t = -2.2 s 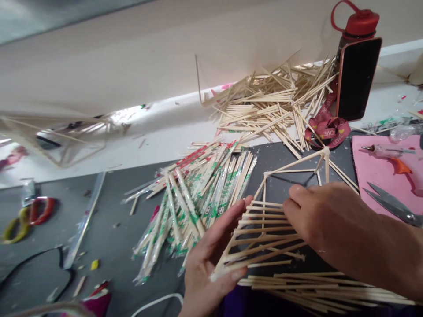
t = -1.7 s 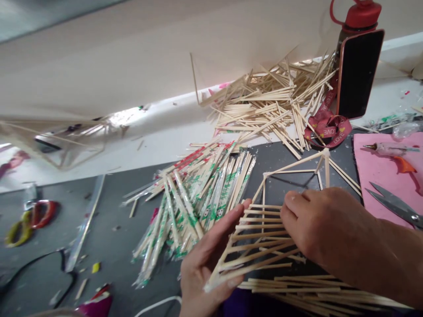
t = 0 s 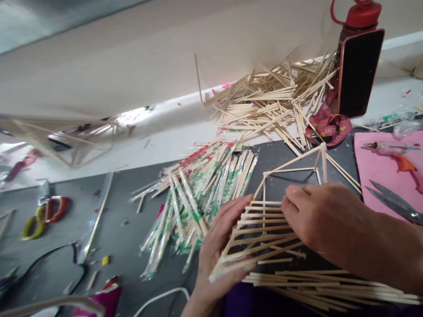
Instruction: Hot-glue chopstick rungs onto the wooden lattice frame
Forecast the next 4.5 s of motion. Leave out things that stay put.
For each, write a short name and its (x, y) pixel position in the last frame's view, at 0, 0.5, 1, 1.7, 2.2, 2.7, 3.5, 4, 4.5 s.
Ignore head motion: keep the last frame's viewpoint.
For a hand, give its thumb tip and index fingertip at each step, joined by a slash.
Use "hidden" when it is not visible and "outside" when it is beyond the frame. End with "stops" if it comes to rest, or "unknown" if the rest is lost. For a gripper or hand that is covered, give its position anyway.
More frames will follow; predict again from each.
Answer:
wooden chopstick lattice frame: (272, 220) (280, 215) (287, 214) stops
left hand: (253, 262)/(249, 202) (255, 254)/(251, 200) (260, 244)/(256, 201) (263, 247)/(257, 202) (261, 245)/(257, 203) (260, 246)/(257, 203) (261, 245)/(256, 201) stops
right hand: (307, 214)/(295, 220) (329, 194)/(318, 203) (342, 198)/(334, 205) (329, 202)/(322, 203) (329, 203)/(326, 212) (329, 203)/(328, 214) (331, 209)/(327, 214) (331, 208)/(327, 213) (340, 201)/(330, 203)

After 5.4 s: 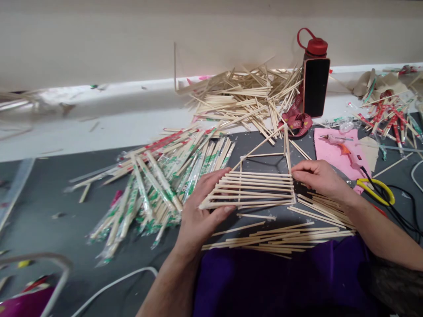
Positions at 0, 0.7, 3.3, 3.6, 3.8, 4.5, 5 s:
wooden chopstick lattice frame: (256, 183) (251, 189) (254, 180) (254, 176) (253, 179) (259, 171) (258, 172)
left hand: (232, 202)/(231, 172) (234, 202)/(233, 172) (229, 203)/(228, 173) (228, 205)/(226, 172) (227, 204)/(221, 174) stops
right hand: (293, 175)/(290, 180) (280, 64)/(263, 92) unknown

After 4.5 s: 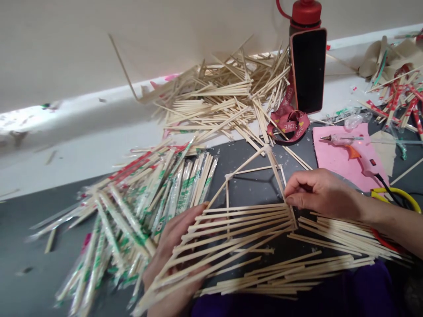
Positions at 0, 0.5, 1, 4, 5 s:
wooden chopstick lattice frame: (239, 222) (238, 222) (236, 222) (250, 260) (249, 270)
right hand: (286, 201)/(288, 204) (290, 196)/(288, 205) (288, 204)/(287, 208) (392, 229)/(386, 230) (316, 199)/(307, 193)

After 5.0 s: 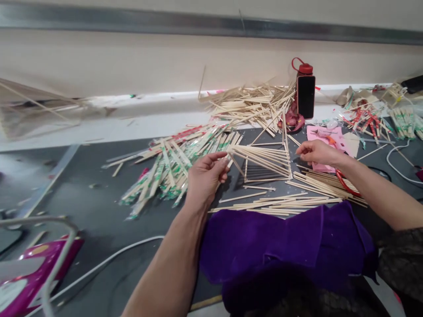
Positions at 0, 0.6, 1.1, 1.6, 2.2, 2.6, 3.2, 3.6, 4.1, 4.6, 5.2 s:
left hand: (230, 160)/(226, 156) (238, 164)/(234, 167) (237, 164)/(235, 166) (236, 163)/(235, 163) (235, 162)/(232, 162) (234, 163)/(232, 161) (234, 163)/(232, 161) (235, 163)/(233, 161) (218, 162)/(216, 157) (283, 216)/(289, 210) (288, 224)/(291, 216)
right hand: (302, 158)/(296, 156) (291, 159)/(278, 161) (295, 143)/(296, 145) (340, 94)/(339, 97) (295, 160)/(292, 163) (302, 147)/(300, 150) (300, 147)/(295, 148) (300, 147)/(298, 148) (304, 145)/(298, 142) (308, 181)/(308, 184) (307, 193)/(306, 194)

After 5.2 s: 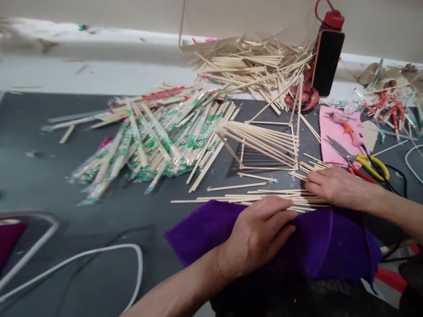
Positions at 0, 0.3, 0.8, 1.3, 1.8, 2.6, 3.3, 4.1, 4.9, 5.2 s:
short chopstick piece with glue on its tip: (256, 177) (256, 177) (256, 177) (256, 177) (264, 184) (264, 202) (264, 205) (268, 207) (269, 207) (265, 208)
left hand: (291, 227)/(297, 218) (290, 219)/(293, 203) (290, 218)/(292, 209) (254, 190)/(266, 182) (252, 185)/(253, 186) (269, 199)/(262, 205) (270, 200)/(262, 212) (267, 204)/(262, 216) (274, 206)/(268, 218) (273, 197)/(269, 215)
right hand: (313, 189)/(311, 190) (311, 187)/(312, 188) (352, 98)/(348, 97) (344, 124)/(335, 123) (280, 189)/(278, 193) (269, 193)/(267, 196) (277, 188)/(271, 194) (277, 193)/(275, 198) (278, 195)/(274, 199) (278, 186)/(273, 190)

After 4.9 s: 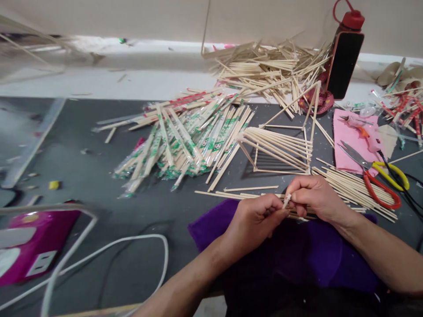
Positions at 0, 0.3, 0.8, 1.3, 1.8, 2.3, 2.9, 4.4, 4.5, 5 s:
short chopstick piece with glue on its tip: (282, 210) (277, 211) (279, 212) (280, 212) (278, 217) (271, 220) (275, 216) (274, 225) (272, 224) (273, 215)
left hand: (287, 210)/(280, 221) (287, 202)/(282, 219) (287, 206)/(281, 220) (286, 207)/(281, 222) (287, 210)/(281, 226) (284, 210)/(283, 221) (287, 209)/(285, 216) (287, 223)/(281, 226) (285, 223)/(279, 226) (287, 209)/(278, 216)
right hand: (291, 199)/(287, 203) (291, 191)/(286, 194) (286, 197)/(282, 198) (289, 197)/(283, 201) (293, 197)/(287, 204) (291, 197)/(284, 203) (285, 197)/(282, 197) (295, 201)/(289, 212) (297, 198)/(293, 207) (292, 187)/(291, 201)

